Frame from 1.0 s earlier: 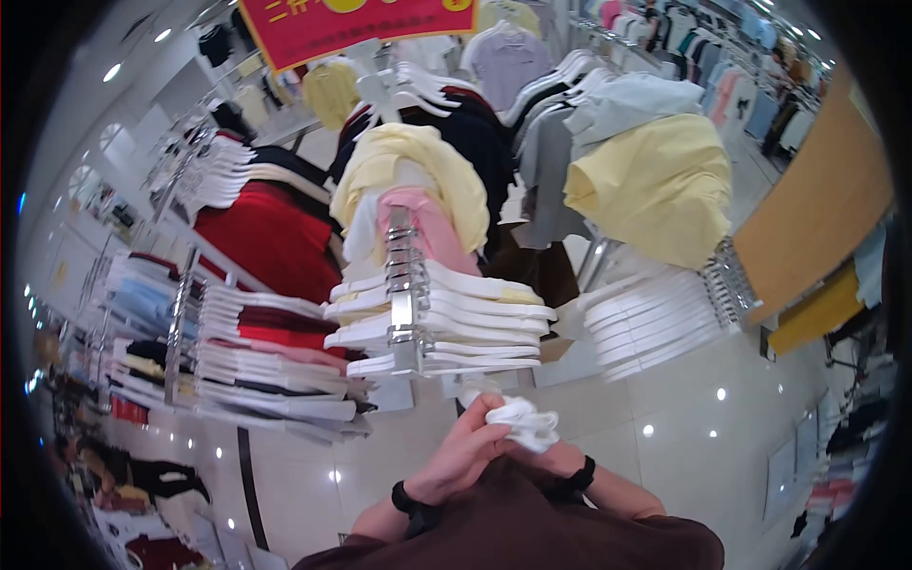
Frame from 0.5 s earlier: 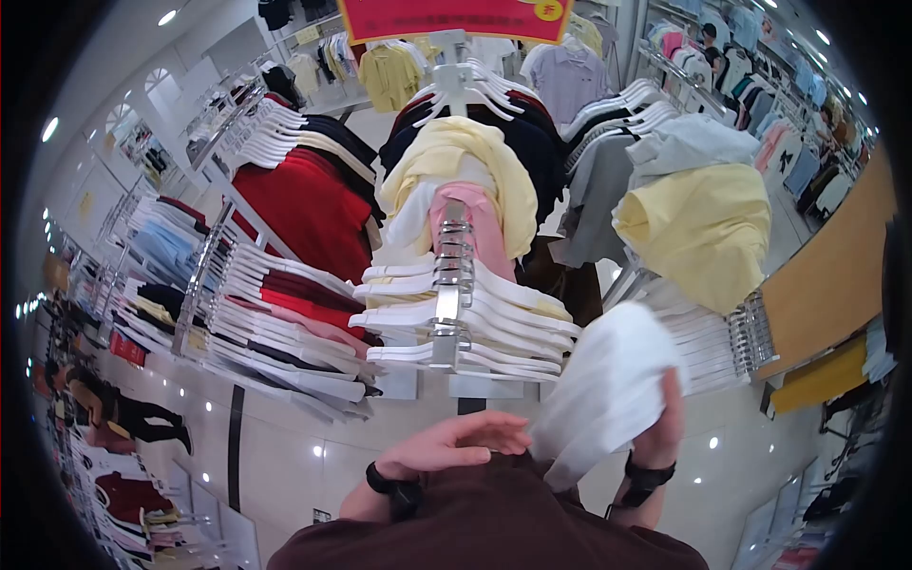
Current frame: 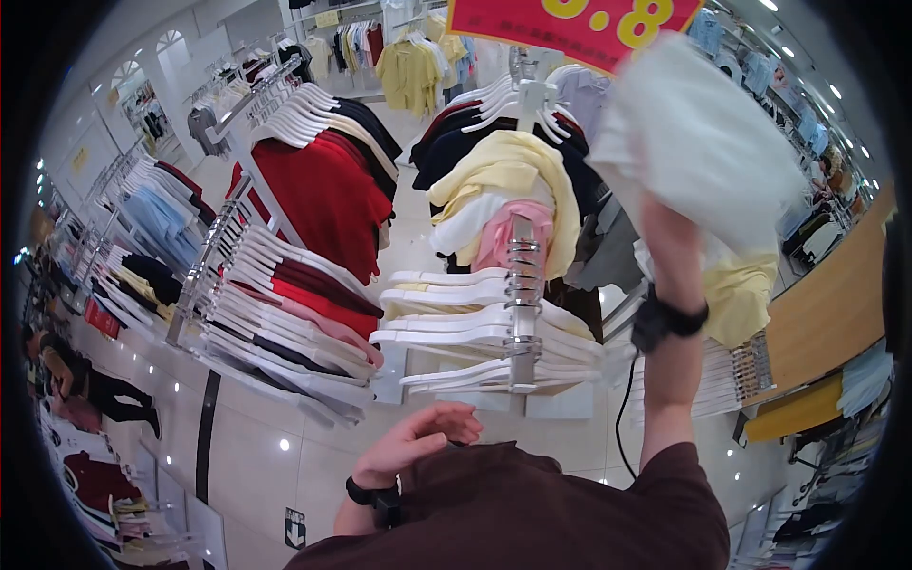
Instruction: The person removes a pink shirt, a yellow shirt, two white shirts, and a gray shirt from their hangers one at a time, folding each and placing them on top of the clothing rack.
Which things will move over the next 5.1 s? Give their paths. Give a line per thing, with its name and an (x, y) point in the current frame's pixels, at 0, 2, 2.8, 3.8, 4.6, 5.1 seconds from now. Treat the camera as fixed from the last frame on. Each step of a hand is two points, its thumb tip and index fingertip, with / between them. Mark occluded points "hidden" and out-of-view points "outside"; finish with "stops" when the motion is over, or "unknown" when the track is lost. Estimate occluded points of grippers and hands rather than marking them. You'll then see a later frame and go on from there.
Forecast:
white shirt: (695, 142) (473, 196) stops
pale yellow shirt: (559, 333) (448, 364) (510, 438) (591, 416) (504, 484) (452, 495)
left hand: (447, 441)/(472, 409) (405, 307)/(407, 315) (424, 463)/(435, 457) (593, 469)/(608, 437) (485, 504)/(488, 491) (442, 525)/(445, 517)
right hand: (629, 173)/(642, 139) (532, 380)/(523, 380) (556, 481)/(547, 467) (599, 431)/(590, 418) (527, 488)/(521, 481) (459, 500)/(465, 482)

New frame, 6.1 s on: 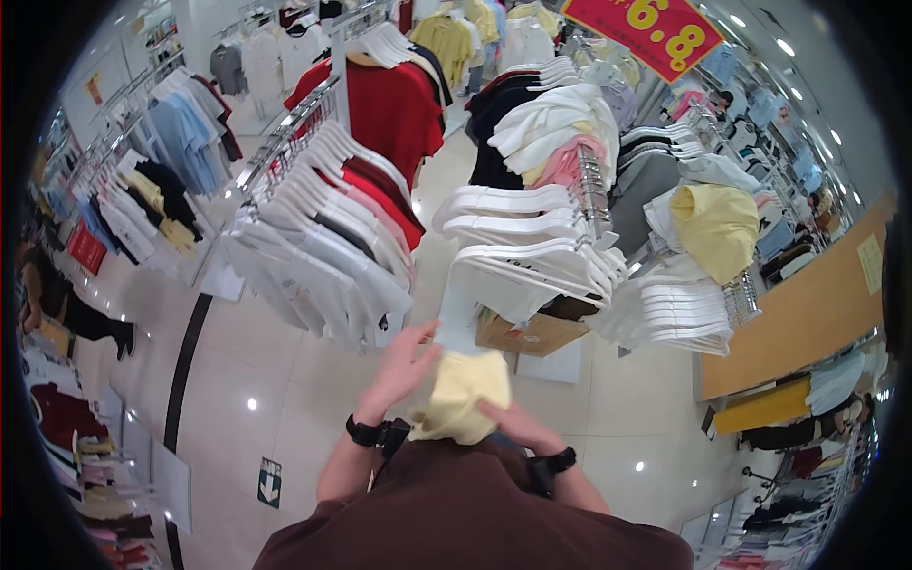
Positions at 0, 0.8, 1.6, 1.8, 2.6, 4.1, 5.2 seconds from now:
pale yellow shirt: (463, 395) (672, 87) (548, 144) stops
white shirt: hidden hidden hidden hidden (508, 279) (488, 325) (459, 360)
left hand: (444, 354)/(446, 336) (431, 387)/(432, 373) (437, 241)/(436, 232) (462, 186)/(457, 180) (468, 199)/(468, 210) (514, 361)/(510, 331) (510, 362)/(501, 344)
right hand: (480, 402)/(471, 392) (618, 87)/(628, 87) (595, 229)/(592, 237) (599, 236)/(592, 250) (570, 308)/(569, 300) (518, 332)/(499, 328) (467, 404)/(479, 360)

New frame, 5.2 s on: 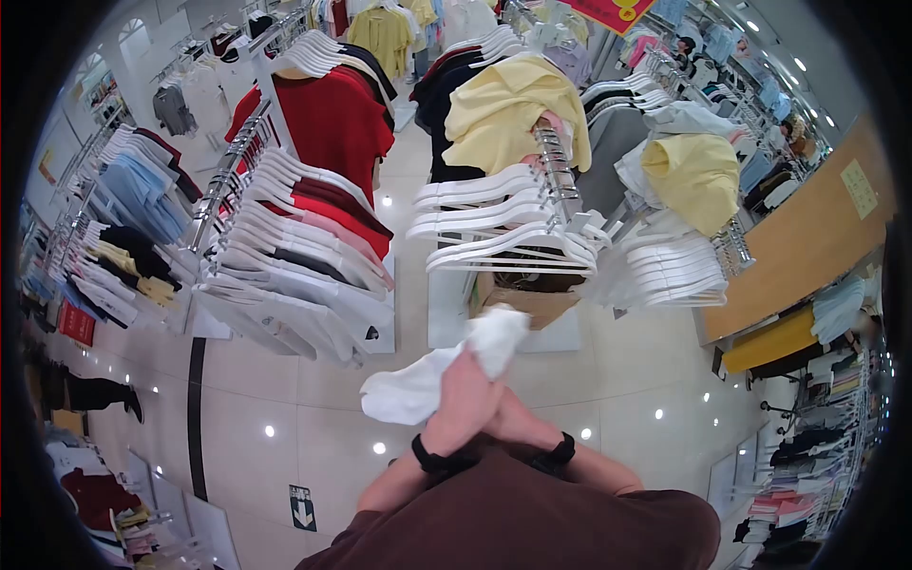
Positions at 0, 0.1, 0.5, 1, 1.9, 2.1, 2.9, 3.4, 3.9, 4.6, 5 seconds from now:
white shirt: (449, 368) (471, 369) (667, 283) (536, 38) (491, 95) stops
light gray shirt: (274, 322) (274, 322) (274, 322) (274, 322) (274, 322) (274, 322) (274, 322) (263, 318) (271, 320) (259, 330) (249, 333)
left hand: (499, 365)/(487, 347) (529, 383)/(519, 352) (433, 393)/(429, 370) (412, 400)/(403, 381) (463, 330)/(453, 320) (414, 365)/(406, 360) (329, 483)/(328, 480) (276, 462)/(280, 460) (198, 290)/(197, 282) (193, 318)/(196, 318) (184, 317)/(184, 316)
right hand: (464, 414)/(467, 367) (480, 407)/(486, 369) (726, 265)/(701, 242) (551, 63)/(561, 53) (582, 337)/(580, 343) (566, 361)/(569, 366) (323, 329)/(324, 302) (329, 301)/(328, 318) (346, 308)/(345, 321) (310, 334)/(318, 325) (334, 317)/(319, 321)

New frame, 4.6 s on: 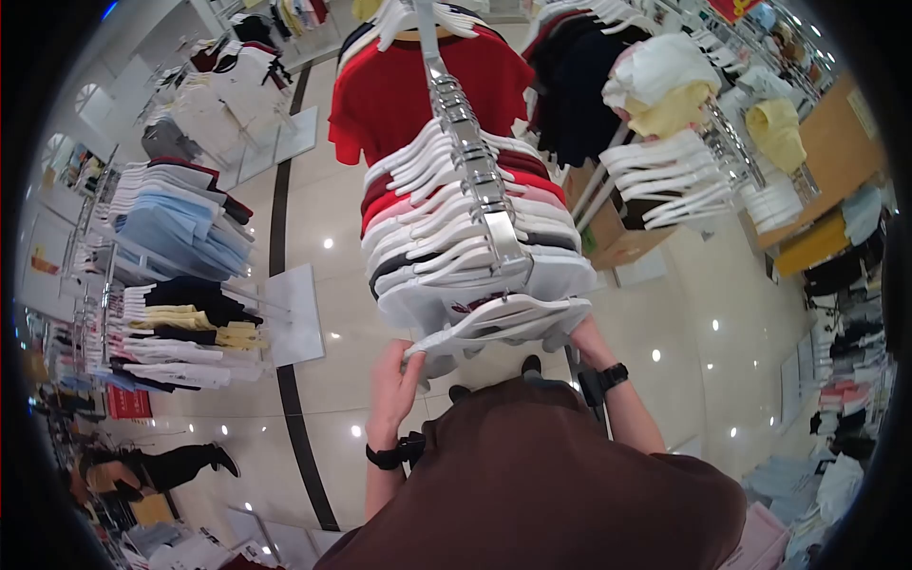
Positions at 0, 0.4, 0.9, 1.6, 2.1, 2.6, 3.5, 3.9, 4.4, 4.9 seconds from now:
light gray shirt: (496, 333) (484, 342) (510, 334) (495, 330) (469, 346) (455, 383) (400, 371) (399, 392) (465, 390) (528, 369)
left hand: (420, 354)/(416, 353) (405, 358)/(399, 358) (436, 339)/(437, 334) (442, 323)/(441, 324) (392, 342)/(395, 352) (390, 385)/(397, 386) (433, 410)/(428, 383) (390, 409)/(363, 382) (456, 405)/(459, 395) (541, 376)/(538, 374)
right hand: (555, 318)/(552, 305) (578, 292)/(551, 301) (590, 291)/(565, 294) (549, 310)/(540, 313) (536, 335)/(529, 341) (512, 354)/(512, 366) (412, 367)/(408, 382) (406, 404)/(412, 403) (482, 383)/(476, 376) (560, 348)/(559, 339)

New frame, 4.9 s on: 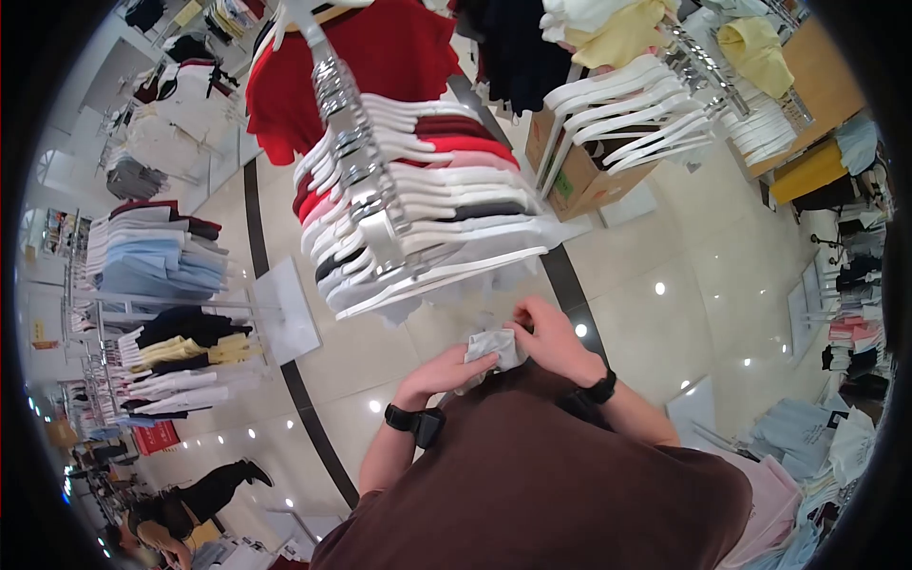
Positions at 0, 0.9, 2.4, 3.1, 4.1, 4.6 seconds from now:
light gray shirt: (492, 349) (644, 190) (342, 70) stops
left hand: (496, 362)/(499, 355) (525, 348)/(528, 300) (275, 282)/(284, 268) (303, 281)/(303, 275) (333, 302)/(314, 282) (359, 315)/(351, 293)
right hand: (515, 328)/(514, 318) (746, 135)/(700, 111) (337, 70)/(348, 85) (452, 165)/(454, 158) (528, 229)/(528, 218) (537, 221)/(515, 232)

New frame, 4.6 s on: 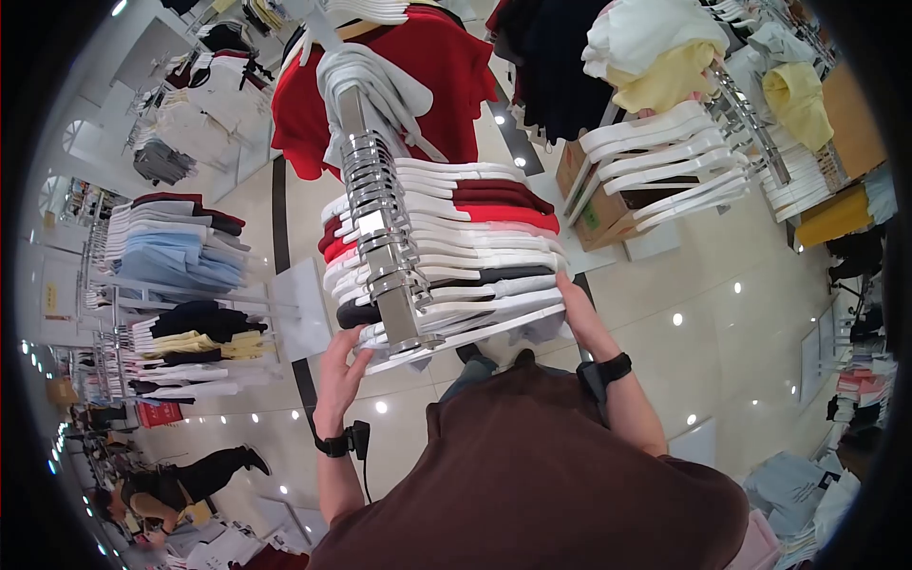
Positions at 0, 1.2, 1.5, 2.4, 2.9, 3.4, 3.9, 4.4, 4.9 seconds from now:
pale blue-white printed shirt: (470, 316) (467, 320) (466, 334) (499, 398) (522, 360) (544, 353) (555, 357) (577, 409) (543, 385)
left hand: (372, 352)/(366, 329) (396, 338)/(382, 323) (391, 345)/(383, 326) (432, 414)/(441, 404) (498, 375)/(499, 379) (566, 389)/(557, 353) (546, 376)/(552, 357) (599, 454)/(606, 460) (562, 379)/(561, 362)
right hand: (559, 273)/(535, 280) (504, 308)/(504, 286) (521, 312)/(512, 310) (563, 406)/(554, 394) (548, 386)/(540, 378) (566, 367)/(543, 368) (597, 386)/(582, 378) (606, 357)/(594, 356) (574, 354)/(562, 353)

